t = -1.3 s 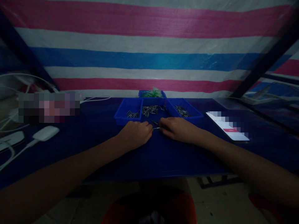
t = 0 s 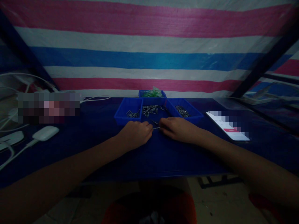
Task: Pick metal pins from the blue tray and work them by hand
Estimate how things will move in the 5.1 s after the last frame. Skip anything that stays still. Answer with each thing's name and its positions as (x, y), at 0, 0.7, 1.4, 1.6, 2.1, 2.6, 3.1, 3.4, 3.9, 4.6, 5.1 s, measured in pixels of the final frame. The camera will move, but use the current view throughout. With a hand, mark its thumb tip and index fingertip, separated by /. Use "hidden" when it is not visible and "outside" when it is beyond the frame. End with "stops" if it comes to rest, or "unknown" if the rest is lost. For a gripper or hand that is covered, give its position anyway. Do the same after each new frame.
left hand: (152, 131)/(148, 131) (151, 131)/(149, 130) (151, 133)/(149, 132) (150, 131)/(148, 131) (155, 131)/(152, 130) (154, 135)/(155, 132) (153, 133)/(149, 131) (154, 133)/(148, 131) (152, 130)/(149, 129) (152, 129)/(147, 129) (152, 130)/(146, 131)
right hand: (163, 130)/(162, 130) (161, 127)/(162, 127) (161, 129)/(163, 130) (161, 129)/(163, 130) (159, 130)/(160, 133) (158, 133)/(160, 135) (158, 135)/(160, 133) (160, 130)/(162, 131) (162, 130)/(163, 130) (161, 127)/(163, 129) (161, 126)/(162, 127)

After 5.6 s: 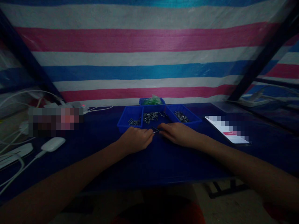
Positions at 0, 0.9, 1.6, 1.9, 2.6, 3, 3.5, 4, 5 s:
right hand: (162, 134)/(161, 132) (162, 131)/(162, 131) (162, 133)/(162, 131) (162, 132)/(164, 134) (162, 132)/(162, 131) (162, 131)/(164, 133) (163, 132)/(164, 133) (163, 133)/(165, 135) (162, 142)/(162, 142)

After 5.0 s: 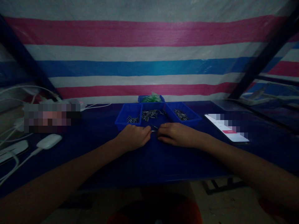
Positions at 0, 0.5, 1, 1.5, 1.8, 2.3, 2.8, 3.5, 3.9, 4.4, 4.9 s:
thin metal pin: (155, 127) (155, 127) (155, 127) (155, 127) (155, 127) (155, 127) (155, 127) (155, 132) (154, 134) (155, 132) (156, 131)
left hand: (150, 133)/(145, 133) (149, 135)/(145, 135) (149, 135)/(145, 135) (150, 135)/(145, 136) (149, 135)/(145, 135) (149, 135)/(145, 136) (149, 136)/(145, 136) (151, 136)/(146, 134) (153, 140)/(148, 138) (151, 135)/(147, 135) (154, 135)/(154, 131)
right hand: (160, 140)/(161, 139) (161, 123)/(162, 102) (160, 133)/(156, 128) (168, 117)/(167, 115) (168, 119)/(168, 120) (172, 114)/(173, 114) (164, 124)/(161, 122) (162, 134)/(158, 137) (162, 132)/(157, 134) (160, 133)/(160, 134) (158, 134)/(159, 136)

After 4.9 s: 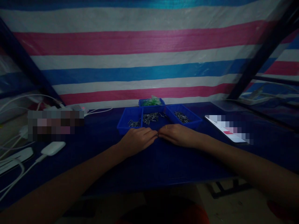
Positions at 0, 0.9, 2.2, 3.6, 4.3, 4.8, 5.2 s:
left hand: (156, 139)/(156, 135) (155, 142)/(151, 142) (155, 139)/(152, 138) (153, 141)/(149, 141) (153, 139)/(150, 139) (156, 139)/(154, 137) (157, 142)/(158, 140)

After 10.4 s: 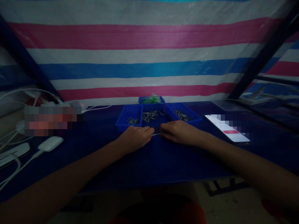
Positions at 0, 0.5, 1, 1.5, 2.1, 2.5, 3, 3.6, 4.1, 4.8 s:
left hand: (151, 136)/(149, 136) (154, 136)/(148, 137) (153, 136)/(149, 136) (152, 135)/(148, 136) (156, 138)/(157, 135) (156, 140)/(151, 139) (156, 139)/(149, 138) (151, 137)/(149, 137) stops

